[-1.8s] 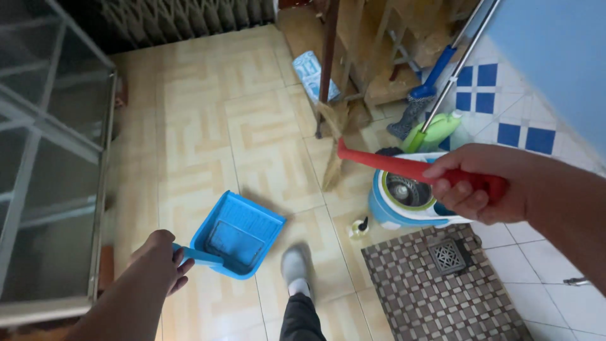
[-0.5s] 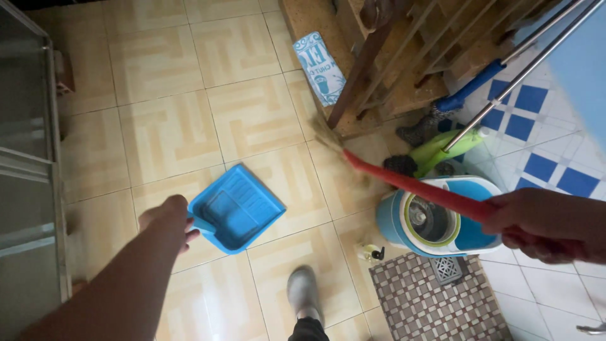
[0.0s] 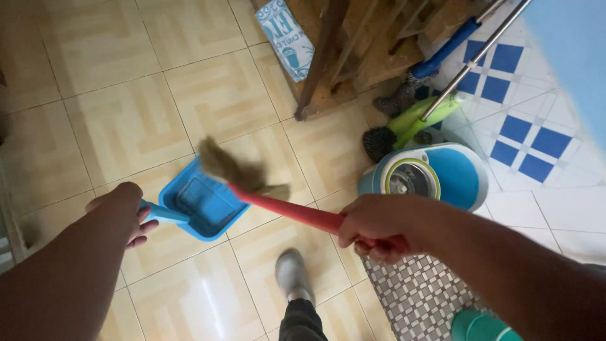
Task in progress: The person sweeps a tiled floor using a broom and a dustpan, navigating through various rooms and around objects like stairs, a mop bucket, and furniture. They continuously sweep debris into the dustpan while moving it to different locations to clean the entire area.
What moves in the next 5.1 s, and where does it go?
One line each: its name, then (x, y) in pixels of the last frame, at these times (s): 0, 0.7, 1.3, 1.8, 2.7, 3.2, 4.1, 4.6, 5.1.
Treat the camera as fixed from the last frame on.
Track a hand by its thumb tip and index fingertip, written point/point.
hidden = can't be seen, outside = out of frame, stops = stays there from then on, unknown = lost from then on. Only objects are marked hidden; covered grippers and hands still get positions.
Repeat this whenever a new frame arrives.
blue long-handled dustpan: (202, 201) (215, 192) (168, 171) (144, 132) (78, 52) (62, 33) outside outside outside
red-handled straw broom: (279, 207) (289, 179) (277, 62) (233, 67) outside outside outside outside outside
left hand: (131, 198)/(133, 204) (141, 196)/(149, 202) (83, 183)/(100, 190) (76, 142)/(92, 149) outside/(6, 60) outside/(8, 26) outside outside outside
right hand: (345, 244)/(347, 242) (344, 222)/(346, 219) (335, 95)/(342, 96) (273, 91)/(282, 87) outside outside outside outside outside

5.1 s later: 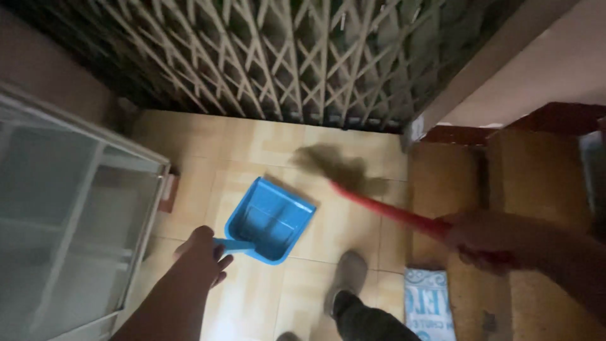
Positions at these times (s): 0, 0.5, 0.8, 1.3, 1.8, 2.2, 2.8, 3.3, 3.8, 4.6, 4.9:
blue long-handled dustpan: (269, 222) (278, 216) (270, 219) (236, 225) (206, 260) (186, 257) (164, 272) (167, 264) (169, 264) outside outside
red-handled straw broom: (383, 209) (412, 154) (355, 218) (337, 135) (278, 237) (261, 136) (231, 179) (204, 150) (193, 151) (130, 232) (130, 301)
left hand: (212, 234)/(217, 242) (217, 225)/(224, 230) (222, 223)/(227, 230) (186, 249)/(195, 254) (167, 274)/(176, 277) (138, 300)/(152, 303) (131, 306)/(146, 307) (125, 314)/(136, 312) (138, 332)/(147, 330) outside outside
right hand: (450, 245)/(450, 244) (479, 256)/(482, 257) (417, 274)/(423, 275) (387, 201)/(396, 203) (367, 244)/(372, 240) (323, 145)/(317, 138) (301, 150)/(293, 143) (244, 141)/(244, 139) (238, 101)/(226, 116) (167, 179)/(161, 185) (165, 268)/(168, 263)

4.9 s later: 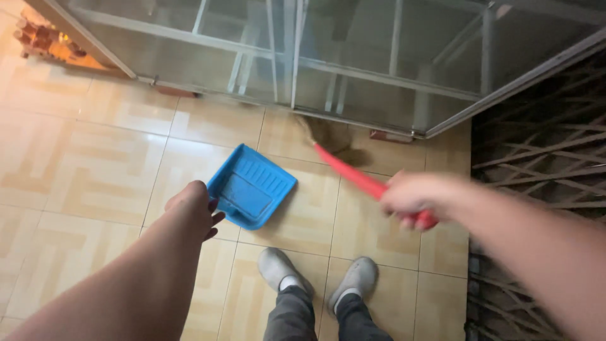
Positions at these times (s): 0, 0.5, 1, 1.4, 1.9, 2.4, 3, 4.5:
blue long-handled dustpan: (249, 188) (209, 187) (179, 197) (139, 195) (120, 204) (88, 195) (44, 175) outside
red-handled straw broom: (352, 174) (335, 154) (243, 180) (207, 112) (163, 115) (113, 123) outside outside
left hand: (200, 192)/(207, 198) (153, 199)/(156, 205) (122, 207)/(127, 213) (70, 217)/(83, 221) (43, 231)/(60, 231) (19, 232)/(34, 229) outside outside
right hand: (390, 214)/(387, 208) (406, 196)/(388, 171) (306, 205)/(300, 189) (256, 134)/(261, 132) (226, 116)/(225, 110) (159, 114)/(173, 116) outside outside

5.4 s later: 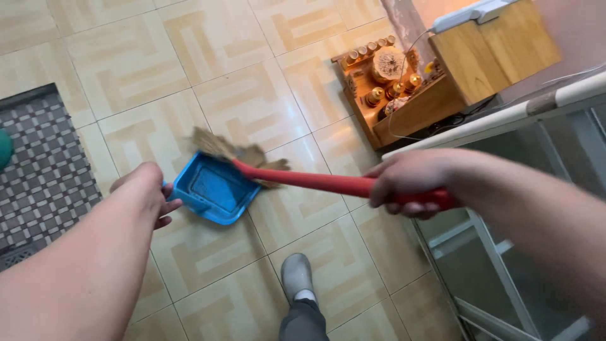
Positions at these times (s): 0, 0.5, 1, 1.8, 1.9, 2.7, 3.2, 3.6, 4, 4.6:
blue long-handled dustpan: (215, 189) (213, 173) (222, 174) (144, 93) (123, 74) outside outside outside outside outside
red-handled straw broom: (303, 180) (334, 109) (333, 154) (287, 41) (282, 24) (237, 145) outside outside outside outside
left hand: (151, 175)/(158, 178) (144, 166)/(150, 167) (147, 173)/(158, 180) (44, 116)/(68, 127) (18, 97)/(49, 112) outside outside outside outside outside
right hand: (373, 202)/(364, 191) (375, 139)/(382, 137) (408, 201)/(394, 185) (336, 37)/(327, 53) (336, 29)/(332, 40) (306, 115)/(300, 125) outside outside outside outside

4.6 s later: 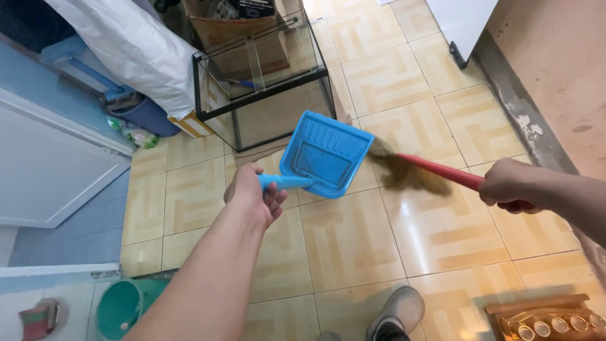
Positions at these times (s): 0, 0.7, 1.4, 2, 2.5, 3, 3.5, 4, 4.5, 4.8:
blue long-handled dustpan: (324, 156) (414, 60) outside (406, 9) (457, 21) (464, 16) outside outside outside outside
red-handled straw broom: (437, 170) (558, 213) (424, 66) (554, 199) (496, 176) (571, 152) (500, 86) (446, 56) (494, 113) (445, 86)
left hand: (257, 171)/(264, 179) (342, 53)/(347, 67) outside/(326, 5) outside/(356, 8) outside/(391, 11) outside/(392, 3) outside outside outside outside
right hand: (494, 203)/(498, 202) outside (433, 91)/(443, 90) (550, 265)/(563, 267) (505, 223)/(514, 230) (588, 222)/(595, 220) (526, 130)/(534, 132) (446, 77)/(457, 73) (554, 184)/(559, 183) (445, 112)/(460, 103)

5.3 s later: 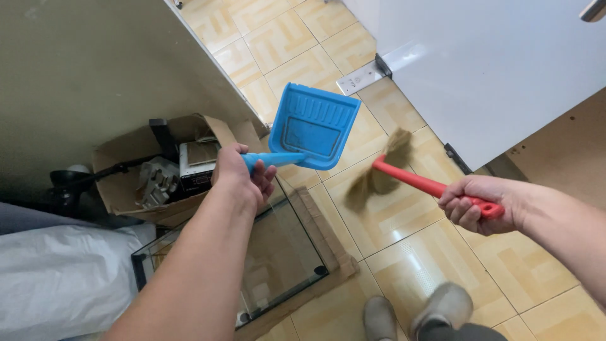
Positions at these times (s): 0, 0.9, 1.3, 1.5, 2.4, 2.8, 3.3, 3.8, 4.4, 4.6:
blue long-handled dustpan: (312, 128) (329, 61) (332, 57) (324, 49) (287, 7) (281, 5) outside outside outside outside
red-handled straw broom: (415, 180) (422, 131) (399, 95) (384, 80) (342, 53) (334, 38) (327, 1) outside outside outside
left hand: (246, 149)/(253, 160) (272, 88)/(283, 98) (276, 82)/(288, 94) (271, 73)/(282, 83) (239, 22)/(248, 34) (233, 15)/(243, 28) outside/(227, 1) outside outside outside
right hand: (441, 199)/(453, 199) (496, 118)/(487, 125) (459, 87)/(451, 92) (442, 73)/(437, 81) (398, 27)/(394, 40) (379, 29)/(376, 36) outside/(363, 7) outside outside outside

